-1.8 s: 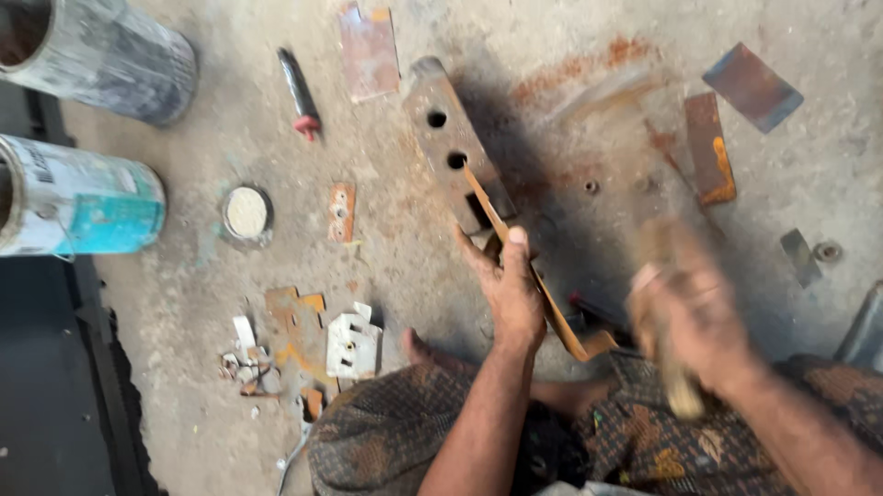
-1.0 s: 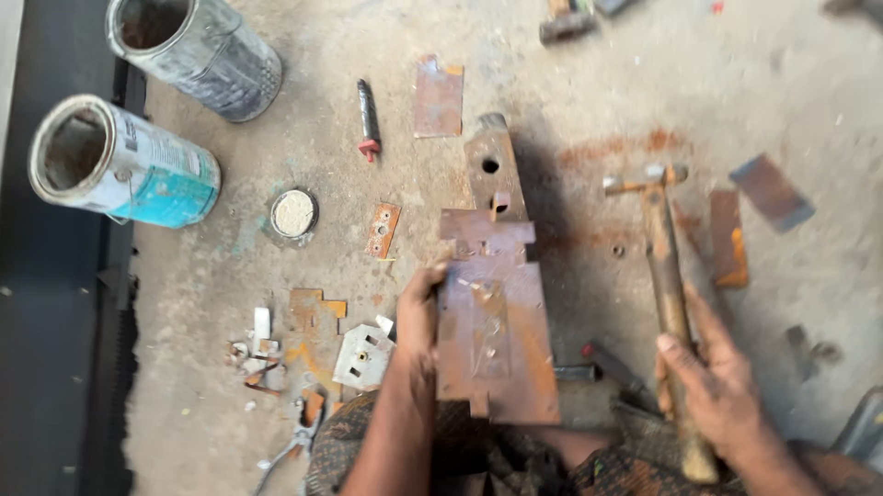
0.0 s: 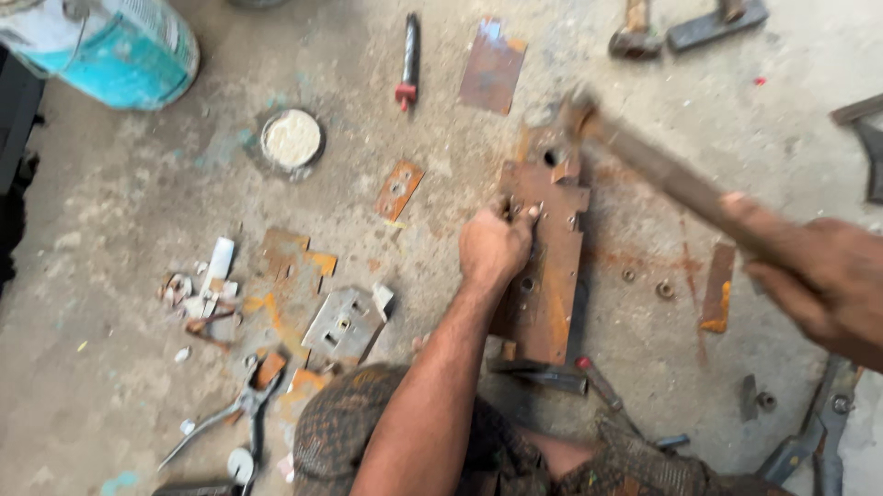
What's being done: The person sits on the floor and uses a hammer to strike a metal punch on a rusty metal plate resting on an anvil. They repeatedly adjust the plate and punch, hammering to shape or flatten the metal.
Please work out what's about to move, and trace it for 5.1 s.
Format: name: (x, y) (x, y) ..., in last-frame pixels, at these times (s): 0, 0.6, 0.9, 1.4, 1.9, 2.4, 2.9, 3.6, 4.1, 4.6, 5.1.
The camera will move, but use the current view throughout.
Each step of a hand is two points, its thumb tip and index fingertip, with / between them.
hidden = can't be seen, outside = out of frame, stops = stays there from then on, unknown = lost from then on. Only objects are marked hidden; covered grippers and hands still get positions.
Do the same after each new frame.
rusty notched metal plate: (539, 265) (539, 265) (536, 264) (546, 267) (710, 323) outside outside outside outside (643, 341) (518, 374)
wooden-handled ball-peen hammer: (697, 196) (649, 260) (631, 265) (666, 271) (647, 273) (628, 275) stops
steel punch: (669, 442) (669, 442) (669, 442) (669, 442) (669, 442) (669, 442) (669, 442) (669, 442) (595, 410) (487, 364) (476, 257)
small round metal nut: (629, 274) (629, 274) (629, 274) (629, 274) (595, 274) (557, 275) (515, 275) (533, 268) (533, 268) (533, 268) hidden
left hand: (531, 211)/(505, 201) (526, 212)/(499, 202) (523, 212)/(499, 204) (525, 205)/(514, 207) (613, 286)/(597, 251) (593, 282)/(589, 261) (496, 272)/(492, 255) (519, 304)/(499, 272) (645, 428)/(635, 429) (453, 335)/(462, 335) (478, 253)/(476, 243)
right hand: (738, 271)/(712, 203) (639, 323)/(670, 270) (629, 326)/(659, 269) (657, 320)/(689, 278) (683, 395)/(668, 366) outside unknown

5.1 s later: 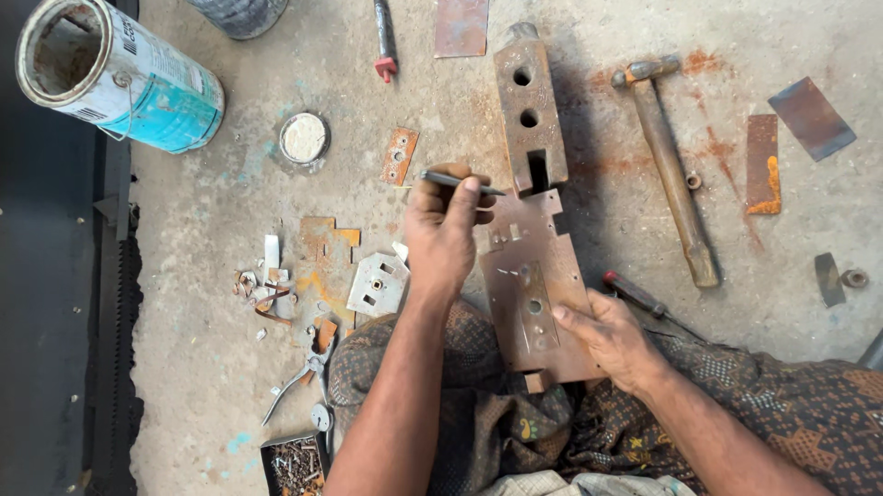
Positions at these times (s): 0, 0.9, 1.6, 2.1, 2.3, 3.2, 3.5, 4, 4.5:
wooden-handled ball-peen hammer: (671, 172) (671, 172) (668, 167) (699, 184) (667, 245) (647, 245) (658, 253) (658, 267) (603, 265)
steel punch: (461, 183) (493, 168) (510, 165) (529, 152) (533, 150) (524, 161) (523, 163) (509, 165) (529, 177)
left hand: (469, 183)/(468, 174) (512, 173)/(508, 167) (523, 174)/(516, 168) (538, 165)/(526, 158) (540, 166)/(530, 158) (535, 172)/(526, 159) (532, 174)/(520, 168) (523, 175)/(515, 171) (535, 195)/(521, 175)
right hand: (557, 312)/(547, 305) (545, 305)/(532, 299) (650, 241)/(694, 202) (727, 278)/(754, 219) (723, 345)/(743, 265) (705, 349)/(720, 265) (687, 357)/(710, 278) (682, 372)/(704, 301) (631, 352)/(646, 283)

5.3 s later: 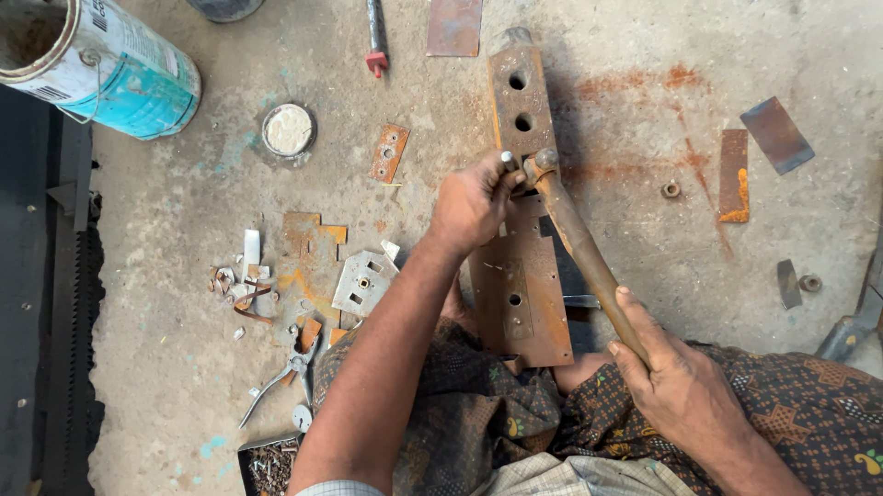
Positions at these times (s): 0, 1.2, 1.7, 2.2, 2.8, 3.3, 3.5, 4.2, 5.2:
rusty notched metal plate: (519, 281) (519, 281) (519, 281) (517, 271) (520, 268) (518, 271) (517, 270) (536, 218) (533, 287)
wooden-handled ball-peen hammer: (593, 269) (591, 270) (597, 270) (601, 261) (615, 252) (619, 241) (600, 245) (666, 258) (666, 258)
steel punch: (506, 164) (495, 167) (533, 197) (458, 212) (484, 204) (482, 205) (481, 203) (405, 181) (525, 352)
left hand: (519, 180)/(516, 175) (516, 176)/(512, 177) (530, 188)/(519, 181) (503, 213)/(449, 224) (506, 199)/(470, 207) (505, 201)/(481, 196) (506, 202)/(473, 201) (430, 161)/(441, 147) (498, 314)/(535, 323)
right hand: (608, 351)/(623, 283) (607, 352)/(626, 286) (607, 349)/(627, 289) (615, 341)/(634, 280) (639, 312)/(652, 248) (631, 313)/(646, 246) (623, 317)/(636, 251) (674, 278)/(703, 242) (548, 238)/(544, 239)

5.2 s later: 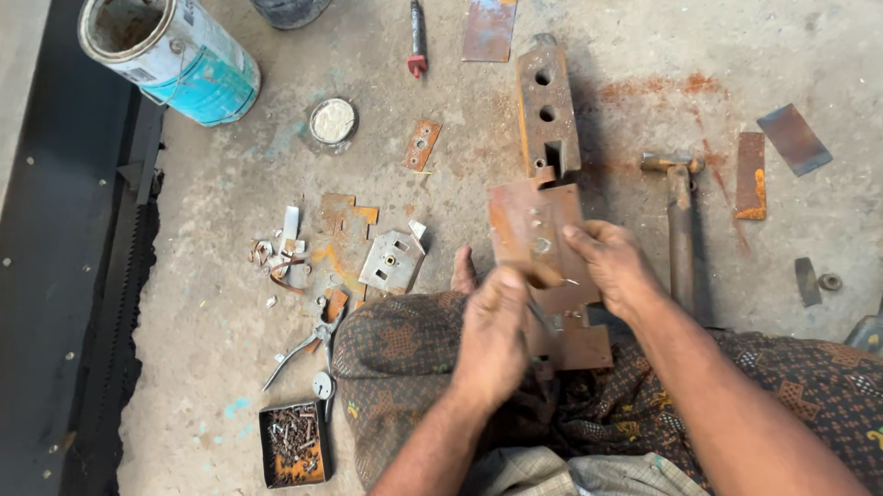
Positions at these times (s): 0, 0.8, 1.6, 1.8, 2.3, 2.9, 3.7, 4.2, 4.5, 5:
rusty notched metal plate: (549, 273) (528, 263) (528, 264) (529, 263) (531, 266) (531, 263) stops
wooden-handled ball-peen hammer: (680, 248) (680, 248) (680, 248) (680, 248) (680, 248) (680, 248) (680, 248) (684, 260) (716, 252) (683, 222)
steel punch: (538, 314) (490, 161) (517, 160) (523, 168) (525, 172) (502, 154) (529, 154) (538, 148) (548, 145) (552, 147)
left hand: (515, 274)/(549, 290) (503, 160)/(504, 157) (530, 175)/(522, 156) (537, 188)/(531, 160) (534, 187)/(525, 167) (518, 152)/(523, 155) (542, 163)/(537, 158) (548, 161)/(540, 154) (552, 159)/(544, 151) (554, 162)/(547, 154)
right hand: (567, 229)/(563, 232) (545, 229)/(539, 236) (546, 230)/(539, 238) (547, 231)/(541, 242) (549, 233)/(543, 238) (552, 231)/(546, 236) (552, 229)/(545, 235) (664, 260)/(667, 259) (712, 301)/(739, 253) (708, 303)/(728, 223)

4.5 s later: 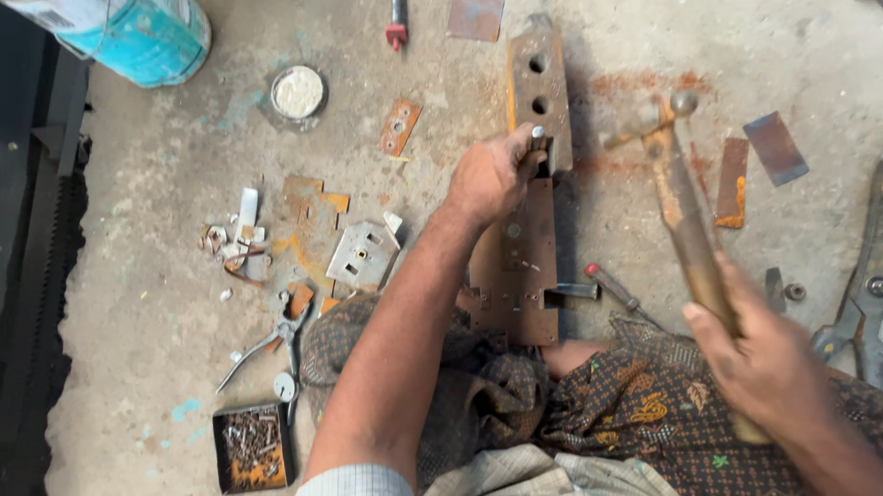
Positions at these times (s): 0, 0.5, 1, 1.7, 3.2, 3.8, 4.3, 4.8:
wooden-handled ball-peen hammer: (697, 262) (673, 234) (742, 217) (641, 237) (586, 244) (587, 245) (597, 247) (668, 218)
steel punch: (537, 139) (540, 142) (537, 146) (533, 151) (430, 196) (473, 141) (527, 146) (538, 149)
left hand: (541, 155)/(532, 145) (542, 157)/(535, 148) (539, 160)/(532, 150) (535, 162)/(527, 152) (427, 218)/(421, 212) (489, 149)/(487, 149) (533, 156)/(526, 150) (535, 164)/(531, 157)
right hand: (690, 311)/(718, 263) (692, 318)/(718, 238) (703, 298)/(742, 216) (594, 278)/(611, 270) (546, 265)/(567, 252) (547, 266)/(567, 252) (563, 266)/(581, 258) (660, 297)/(692, 234)

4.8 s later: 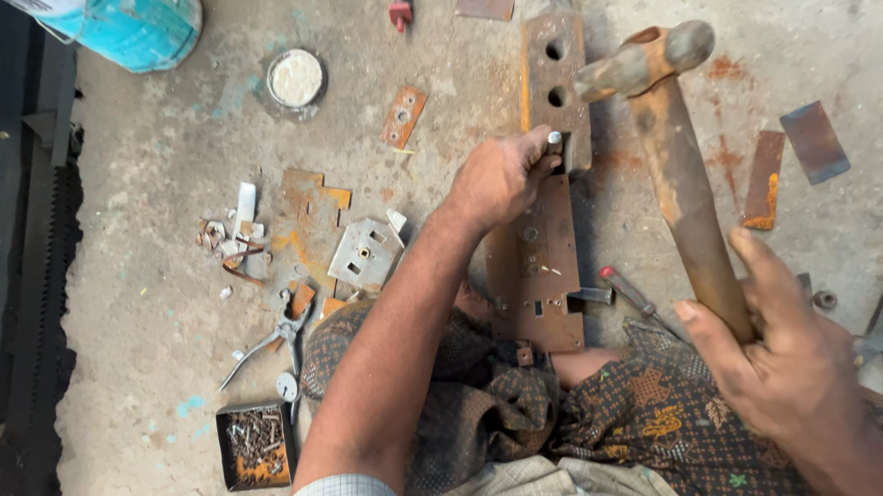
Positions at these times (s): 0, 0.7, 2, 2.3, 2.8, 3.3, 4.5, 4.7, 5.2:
rusty notched metal plate: (535, 262) (535, 262) (535, 268) (536, 268) (537, 269) (534, 268) (511, 268) (511, 268) (510, 283)
wooden-handled ball-peen hammer: (697, 227) (676, 236) (612, 242) (612, 242) (614, 244) (610, 246) (579, 255) (577, 263) (580, 277)
steel punch: (553, 143) (550, 147) (550, 145) (550, 147) (546, 142) (553, 154) (537, 137) (539, 126) (543, 145)
left hand: (550, 160)/(546, 152) (549, 163)/(545, 154) (551, 160)/(543, 152) (553, 161)/(542, 153) (548, 163)/(538, 155) (543, 168)/(541, 154) (543, 153)/(530, 142) (547, 147)/(536, 133) (550, 163)/(539, 157)
right hand: (682, 311)/(721, 244) (636, 288)/(667, 252) (571, 267)/(594, 251) (570, 266)/(594, 249) (570, 266)/(594, 250) (570, 266)/(594, 249) (542, 271)/(557, 260) (544, 273)/(556, 265) (547, 284)/(555, 276)

